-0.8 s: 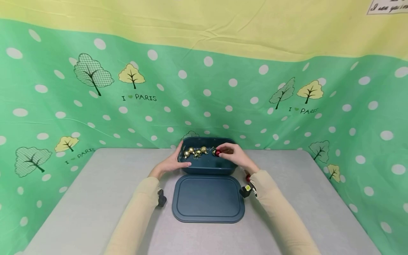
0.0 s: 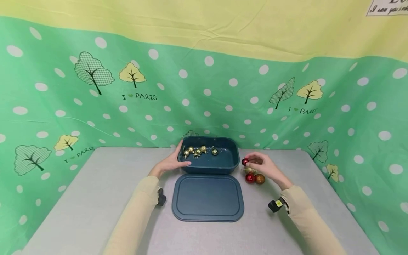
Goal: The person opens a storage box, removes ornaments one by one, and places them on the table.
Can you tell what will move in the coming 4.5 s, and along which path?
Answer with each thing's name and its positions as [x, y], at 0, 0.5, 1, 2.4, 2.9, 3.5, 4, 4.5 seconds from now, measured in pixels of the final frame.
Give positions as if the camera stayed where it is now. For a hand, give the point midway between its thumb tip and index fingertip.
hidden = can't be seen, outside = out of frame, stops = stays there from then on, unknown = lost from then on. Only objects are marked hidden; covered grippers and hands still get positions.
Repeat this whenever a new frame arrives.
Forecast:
small red ball ornament: [245, 161] [259, 167] stops
right hand: [244, 162] [259, 168] [261, 170] [248, 159] [235, 157] [220, 152] [213, 149] [211, 149]

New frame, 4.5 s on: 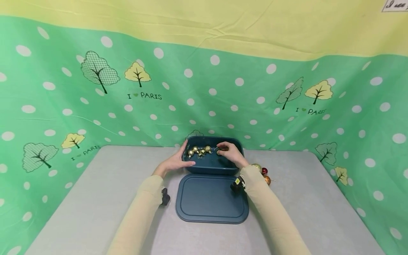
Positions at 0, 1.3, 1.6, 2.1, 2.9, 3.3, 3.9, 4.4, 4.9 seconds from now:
small shiny gold ball ornament: [219, 152] [213, 152] [215, 150] [220, 152] [234, 154] [243, 159] [257, 164] [266, 169] [269, 170]
right hand: [215, 149] [211, 153] [212, 151] [218, 152] [233, 155] [242, 160] [257, 165] [267, 170] [270, 171]

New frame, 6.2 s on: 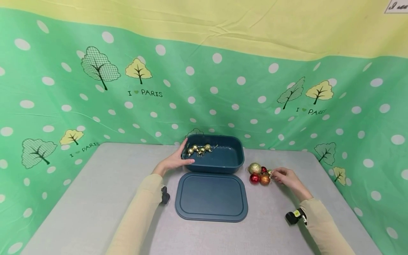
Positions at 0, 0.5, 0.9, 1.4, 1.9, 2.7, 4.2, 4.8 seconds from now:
right hand: [273, 174] [276, 171] [273, 165] [260, 160] [244, 155] [223, 152] [199, 148] [196, 156]

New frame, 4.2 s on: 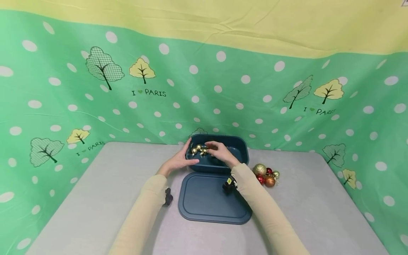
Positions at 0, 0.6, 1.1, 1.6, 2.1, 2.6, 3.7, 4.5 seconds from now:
small shiny gold ball ornament: [205, 151] [202, 155] [203, 159] [205, 155] [211, 154] [217, 154] [245, 162] [264, 165]
right hand: [203, 148] [200, 156] [200, 160] [202, 154] [208, 153] [215, 154] [243, 161] [263, 166]

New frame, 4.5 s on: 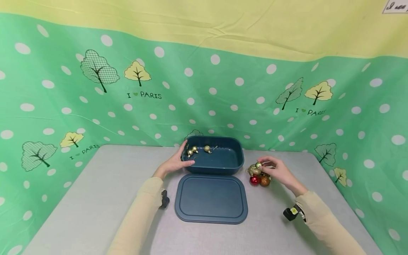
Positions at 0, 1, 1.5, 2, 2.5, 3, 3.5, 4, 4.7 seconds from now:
small shiny gold ball ornament: [258, 165] [277, 178] [279, 181] [279, 181] [275, 181] [277, 185] stops
right hand: [258, 166] [277, 177] [279, 181] [279, 181] [276, 179] [279, 174] [262, 169] [244, 161] [224, 150]

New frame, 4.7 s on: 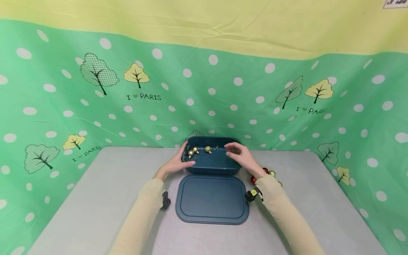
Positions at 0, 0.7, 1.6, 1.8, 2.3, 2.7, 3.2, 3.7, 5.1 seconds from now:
small glittery gold ball ornament: [208, 149] [208, 149] [207, 149] [207, 152] [207, 154] [210, 155] [218, 157] [240, 158] [275, 174]
right hand: [224, 150] [213, 148] [203, 151] [203, 154] [203, 155] [205, 157] [215, 158] [238, 159] [275, 174]

